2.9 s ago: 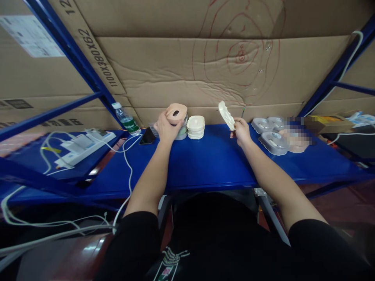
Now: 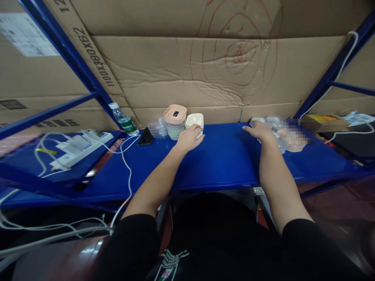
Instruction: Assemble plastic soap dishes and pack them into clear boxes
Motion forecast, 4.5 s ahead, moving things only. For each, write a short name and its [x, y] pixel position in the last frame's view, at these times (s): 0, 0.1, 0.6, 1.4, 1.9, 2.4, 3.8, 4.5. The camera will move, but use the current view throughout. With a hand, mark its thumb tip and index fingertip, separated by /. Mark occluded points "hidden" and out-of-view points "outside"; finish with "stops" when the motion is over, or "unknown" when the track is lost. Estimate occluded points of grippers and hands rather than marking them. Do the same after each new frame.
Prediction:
clear plastic lid: [281, 143] [281, 143] [223, 137] [216, 126] [182, 94] [147, 114] [153, 122] [153, 122]
grey slotted soap dish shell: [281, 147] [281, 147] [223, 141] [217, 145] [217, 145] [217, 145] [213, 140] [214, 139]
left hand: [202, 135]/[203, 131] [203, 136]/[204, 132] [208, 142]/[207, 136] [208, 136]/[207, 120] [182, 118]/[179, 117] [154, 120]/[151, 119] [214, 150]/[212, 129] [213, 152]/[211, 129]
right hand: [240, 127]/[247, 123] [236, 131]/[243, 126] [225, 149]/[223, 128] [226, 119]/[225, 123] [227, 118]/[224, 119] [220, 127]/[220, 127] [216, 147]/[211, 131] [216, 143]/[214, 131]

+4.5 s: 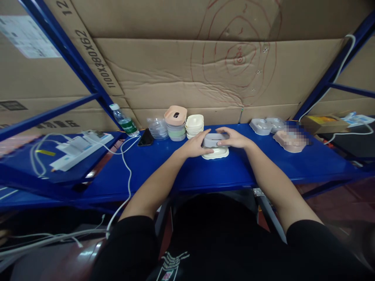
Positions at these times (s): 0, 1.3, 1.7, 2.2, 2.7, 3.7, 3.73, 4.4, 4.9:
grey slotted soap dish shell: [214, 140] [217, 125] [213, 116] [175, 107] [177, 111] stops
cream soap dish tray: [216, 154] [216, 154] [216, 154] [216, 154] [213, 149] [217, 124] [218, 124] [219, 121] [219, 120]
left hand: [213, 153]/[212, 130] [207, 137]/[201, 119] [203, 131]/[200, 127] [176, 117]/[172, 112] [184, 123]/[177, 114] [184, 124]/[172, 110] [184, 124]/[172, 110] [184, 125]/[174, 113] [184, 125]/[174, 113]
right hand: [216, 144]/[214, 132] [229, 117]/[229, 121] [236, 111]/[228, 116] [212, 148]/[210, 135] [225, 157]/[216, 145] [226, 120]/[229, 128] [227, 120]/[229, 127] [230, 116]/[232, 119] [228, 119]/[231, 115]

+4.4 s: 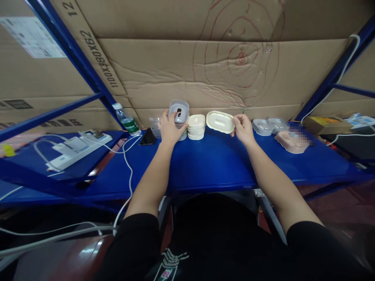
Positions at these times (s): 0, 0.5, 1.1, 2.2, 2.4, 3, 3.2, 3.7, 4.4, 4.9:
cream soap dish tray: [220, 121] [221, 120] [215, 121] [204, 111] [196, 111] [197, 120] stops
left hand: [186, 125]/[176, 113] [186, 124]/[176, 113] [201, 129]/[197, 119] [201, 128]/[199, 126] [195, 126]/[194, 124] [193, 127]/[191, 123] [195, 128]/[191, 123] [204, 138]/[204, 125] [203, 136]/[202, 127] [207, 143]/[208, 137]
right hand: [232, 116]/[234, 120] [230, 119]/[232, 115] [226, 121]/[230, 116] [214, 131]/[218, 119] [212, 133]/[214, 122] [210, 137]/[210, 125] [209, 138]/[210, 126] [209, 139]/[209, 127] [219, 133]/[221, 120] [246, 129]/[258, 120]

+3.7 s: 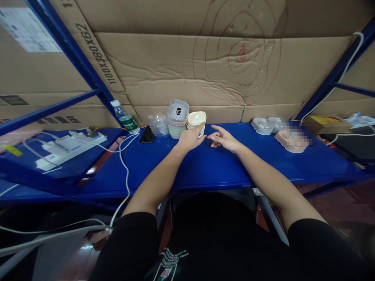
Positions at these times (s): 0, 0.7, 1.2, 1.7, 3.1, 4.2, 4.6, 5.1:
clear plastic lid: [262, 123] [262, 123] [261, 123] [240, 130] [221, 130] [156, 118] stops
grey slotted soap dish shell: [262, 127] [262, 127] [261, 127] [239, 136] [222, 144] [222, 144] [222, 144] [218, 142]
left hand: [204, 136]/[204, 123] [203, 135]/[202, 125] [207, 142]/[208, 136] [207, 142]/[207, 136] [209, 135]/[213, 124] [158, 118]/[148, 111] [161, 119]/[152, 111] [193, 125]/[188, 116]
right hand: [209, 137]/[209, 125] [219, 132]/[221, 118] [246, 128]/[258, 119] [232, 130]/[240, 120] [227, 133]/[217, 130] [242, 107]/[229, 116] [226, 123]/[226, 120] [221, 151]/[216, 135]

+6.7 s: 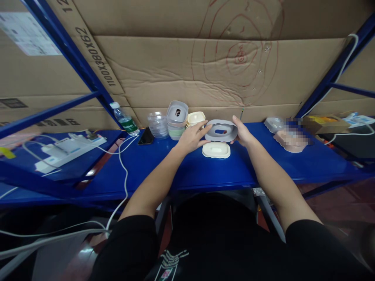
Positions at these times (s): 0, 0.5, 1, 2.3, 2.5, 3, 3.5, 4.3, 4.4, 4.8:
grey slotted soap dish shell: [221, 131] [209, 139] [194, 147] [176, 145] stops
cream soap dish tray: [216, 150] [216, 150] [216, 150] [218, 125] [214, 125] [198, 116] stops
clear plastic lid: [291, 137] [291, 137] [291, 137] [291, 137] [291, 137] [291, 137] [291, 137] [285, 140] [269, 136] [249, 132]
pink slotted soap dish shell: [291, 143] [291, 143] [291, 143] [291, 143] [291, 143] [291, 143] [291, 143] [286, 144] [270, 140] [250, 137]
left hand: [211, 141]/[211, 127] [206, 153]/[205, 131] [198, 158]/[201, 133] [216, 146]/[212, 122] [217, 142]/[218, 139] [198, 124]/[201, 123] [198, 125]/[196, 118] [211, 150]/[211, 144] [210, 150]/[210, 144] [206, 149]/[208, 143]
right hand: [232, 114]/[220, 125] [214, 130]/[214, 130] [212, 148]/[210, 133] [226, 120]/[210, 125] [224, 119]/[207, 125] [214, 128]/[208, 129] [211, 136]/[210, 128] [248, 126]/[256, 123] [236, 131]/[243, 122] [238, 139]/[244, 127]

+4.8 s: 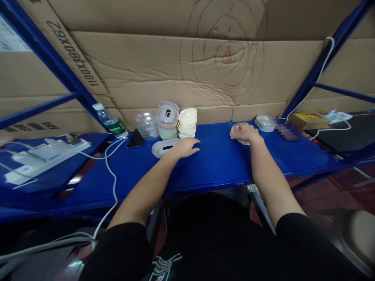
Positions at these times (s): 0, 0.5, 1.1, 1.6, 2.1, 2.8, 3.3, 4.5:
clear plastic lid: [240, 131] [221, 134] [216, 138] [168, 96] [140, 109] [145, 116] stops
pink slotted soap dish shell: [241, 136] [222, 139] [220, 140] [220, 140] [220, 140] [220, 140] [222, 139] [210, 136]
left hand: [198, 149]/[200, 143] [201, 150]/[202, 142] [205, 141]/[206, 136] [169, 115]/[163, 114] [146, 117]/[137, 113] [150, 116]/[138, 107] [147, 116]/[132, 109] [207, 147]/[201, 124]
right hand: [230, 138]/[235, 126] [218, 142]/[214, 128] [221, 128]/[206, 132] [224, 114]/[212, 122] [219, 120]/[212, 123] [217, 123]/[211, 124] [220, 138]/[224, 124] [217, 137]/[214, 131]

